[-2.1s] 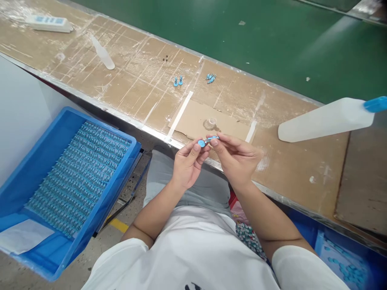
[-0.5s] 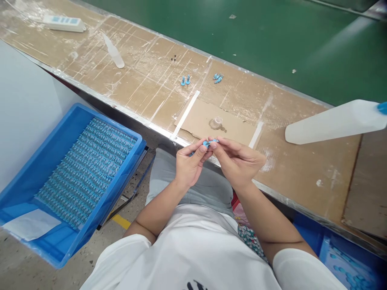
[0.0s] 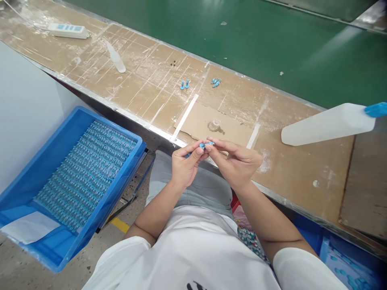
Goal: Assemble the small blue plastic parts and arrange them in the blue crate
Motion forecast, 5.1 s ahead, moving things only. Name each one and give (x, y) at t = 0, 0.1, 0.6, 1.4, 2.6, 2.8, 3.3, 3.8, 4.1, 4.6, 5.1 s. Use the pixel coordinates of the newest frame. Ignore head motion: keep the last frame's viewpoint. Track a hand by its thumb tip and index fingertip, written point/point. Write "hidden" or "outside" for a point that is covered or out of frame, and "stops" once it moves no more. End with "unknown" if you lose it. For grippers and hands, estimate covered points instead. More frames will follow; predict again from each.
blue round plastic base: (202, 146) (202, 146) (202, 149) (207, 151) (207, 162) (207, 163) (208, 163) (223, 125) (211, 84) (196, 89) (193, 89)
slender blue plastic piece: (209, 144) (209, 144) (209, 147) (217, 149) (214, 154) (215, 155) (214, 153) (233, 118) (216, 79) (199, 84) (196, 84)
blue round plastic base: hidden hidden hidden hidden hidden hidden hidden (183, 156) (177, 149) (166, 142) (165, 140)
bunch of blue round bases: (187, 155) (188, 155) hidden hidden (190, 164) (190, 166) (189, 164) (180, 162) (174, 155) (164, 147) (163, 146)
left hand: (202, 149)/(200, 142) (203, 149)/(200, 142) (204, 152)/(200, 145) (209, 155)/(206, 147) (209, 164)/(205, 158) (209, 165)/(205, 159) (208, 164)/(204, 157) (174, 139)/(191, 137) (169, 138)/(181, 133) (161, 133)/(168, 131) (159, 132)/(167, 127)
right hand: (208, 150)/(213, 142) (207, 149)/(213, 142) (207, 152)/(213, 144) (213, 152)/(219, 147) (205, 163)/(212, 152) (206, 161)/(212, 152) (208, 162)/(211, 150) (227, 122)/(232, 114) (212, 81)/(215, 78) (197, 85)/(198, 80) (195, 84)/(196, 78)

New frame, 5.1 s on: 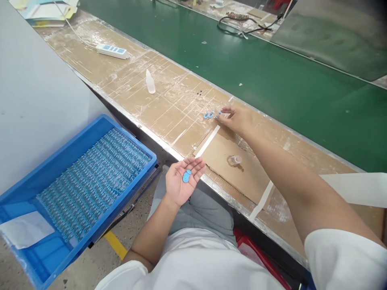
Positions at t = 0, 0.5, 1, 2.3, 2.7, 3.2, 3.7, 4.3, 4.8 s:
blue round plastic base: (189, 172) (198, 174) (212, 178) (206, 166) (208, 164) (209, 168) (209, 169) (217, 175) (217, 178)
slender blue plastic piece: hidden hidden hidden (239, 119) (241, 126) (241, 123) (252, 118) (266, 135) (257, 154)
bunch of blue round bases: (186, 177) (195, 180) (198, 190) hidden hidden hidden hidden hidden hidden
left hand: (184, 161)/(192, 159) (190, 159)/(205, 154) (202, 173)/(210, 168) (207, 167)/(204, 161) (208, 165)/(205, 160) (209, 168)/(207, 164) (209, 169)/(206, 164) (217, 176)/(215, 170) (216, 179)/(216, 172)
right hand: (220, 115)/(222, 110) (205, 183)/(199, 176) (214, 182)/(217, 170) (240, 121)/(238, 117) (240, 127)/(236, 125) (239, 127)/(236, 120) (249, 119)/(255, 112) (262, 136)/(265, 135) (256, 156)/(257, 150)

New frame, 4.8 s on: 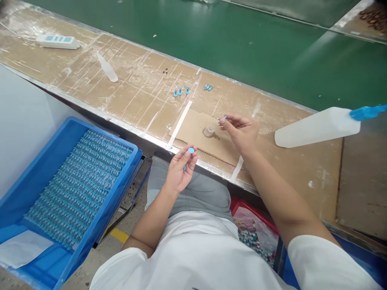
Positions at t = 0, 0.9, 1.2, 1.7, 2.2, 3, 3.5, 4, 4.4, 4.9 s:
blue round plastic base: (191, 151) (193, 148) (198, 146) (203, 152) (201, 152) (201, 154) (202, 157) (204, 163) (204, 166) (204, 171)
slender blue plastic piece: (223, 119) (219, 123) (223, 128) (211, 150) (209, 151) (209, 153) (211, 157) (213, 161) (213, 163) (214, 166)
left hand: (190, 152)/(189, 146) (191, 150)/(191, 144) (196, 146)/(197, 144) (202, 152)/(200, 148) (199, 153)/(198, 148) (200, 157)/(198, 150) (203, 161)/(201, 153) (207, 170)/(202, 158) (206, 174)/(200, 161) (204, 173)/(200, 166)
right hand: (222, 121)/(224, 116) (218, 124)/(220, 121) (225, 128)/(228, 124) (213, 155)/(217, 148) (210, 156)/(213, 149) (207, 159)/(213, 149) (207, 163)/(219, 146) (207, 167)/(215, 158) (208, 171)/(220, 155) (205, 173)/(211, 150)

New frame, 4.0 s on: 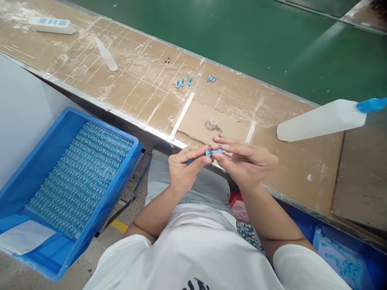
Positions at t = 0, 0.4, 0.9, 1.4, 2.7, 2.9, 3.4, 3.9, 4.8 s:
blue round plastic base: (208, 153) (208, 156) (208, 162) (199, 149) (194, 86) stops
slender blue plastic piece: (217, 151) (218, 153) (218, 156) (205, 139) (195, 82) stops
blue round plastic base: hidden hidden hidden hidden (170, 143) (174, 148) (178, 151) (192, 143) (179, 136)
bunch of blue round bases: (189, 162) (188, 163) (191, 161) (182, 154) (171, 146) (175, 151) (178, 155) (186, 156) hidden
left hand: (211, 160)/(206, 148) (211, 164)/(205, 151) (209, 162)/(204, 156) (196, 150)/(194, 142) (164, 129)/(175, 124) (170, 133)/(180, 131) (175, 139)/(182, 138) (188, 141)/(192, 136) (176, 137)/(178, 133)
right hand: (211, 157)/(220, 148) (212, 160)/(225, 144) (210, 162)/(216, 140) (202, 145)/(206, 131) (176, 150)/(173, 144) (179, 153)/(173, 150) (183, 159)/(180, 155) (196, 143)/(206, 142) (208, 79)/(208, 75)

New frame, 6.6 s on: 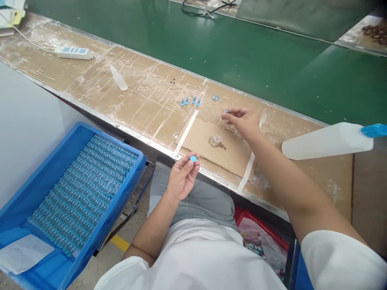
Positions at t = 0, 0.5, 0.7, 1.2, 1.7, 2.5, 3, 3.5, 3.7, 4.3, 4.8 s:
blue round plastic base: (193, 159) (202, 164) (202, 165) (201, 162) (206, 159) (207, 170) (206, 170) (206, 171) (207, 174) (211, 180) (211, 183)
slender blue plastic piece: (226, 113) (226, 134) (223, 137) (222, 137) (233, 144) (215, 170) (214, 170) (213, 171) (216, 173) (220, 178) (219, 178)
left hand: (194, 161)/(191, 155) (201, 166)/(200, 160) (201, 166)/(200, 160) (199, 162)/(199, 159) (202, 158)/(204, 156) (206, 167)/(208, 162) (206, 168)/(207, 162) (205, 171)/(204, 164) (208, 174)/(206, 166) (211, 181)/(206, 172) (210, 183)/(207, 173)
right hand: (221, 114)/(225, 112) (227, 135)/(227, 132) (223, 138)/(221, 135) (222, 138)/(221, 136) (232, 145)/(235, 138) (217, 171)/(221, 163) (214, 172)/(219, 165) (211, 173)/(217, 166) (212, 176)/(220, 166) (215, 181)/(221, 170) (214, 181)/(221, 167)

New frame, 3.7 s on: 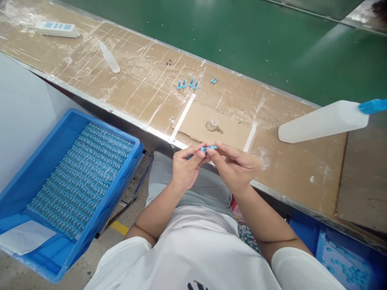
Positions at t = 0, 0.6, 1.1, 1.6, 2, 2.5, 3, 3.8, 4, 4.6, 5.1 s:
blue round plastic base: (203, 149) (205, 154) (206, 157) (199, 161) (193, 158) (205, 145) (200, 93) (196, 91) stops
slender blue plastic piece: (211, 147) (215, 151) (214, 152) (205, 153) (200, 149) (211, 137) (203, 89) (197, 87) stops
blue round plastic base: hidden hidden hidden hidden hidden (182, 159) (170, 156) (171, 152) (176, 154) (190, 152) (189, 154)
bunch of blue round bases: hidden (191, 159) (191, 160) (185, 161) (180, 159) (181, 161) (169, 159) (171, 154) (176, 157) (181, 160) (180, 160)
left hand: (203, 151)/(202, 146) (207, 158)/(202, 151) (206, 160)/(203, 152) (199, 160)/(196, 156) (193, 156)/(190, 153) (178, 141)/(189, 145) (165, 143)/(174, 141) (164, 138)/(175, 130) (170, 139)/(181, 133) (183, 149)/(190, 144) (190, 158)/(190, 148)
right hand: (207, 155)/(216, 144) (210, 158)/(217, 147) (209, 158)/(217, 145) (202, 157)/(205, 148) (195, 156)/(200, 144) (207, 138)/(212, 129) (202, 90)/(203, 86) (184, 144)/(185, 139) (181, 166)/(176, 161) (192, 153)/(198, 147) (192, 156)/(193, 142)

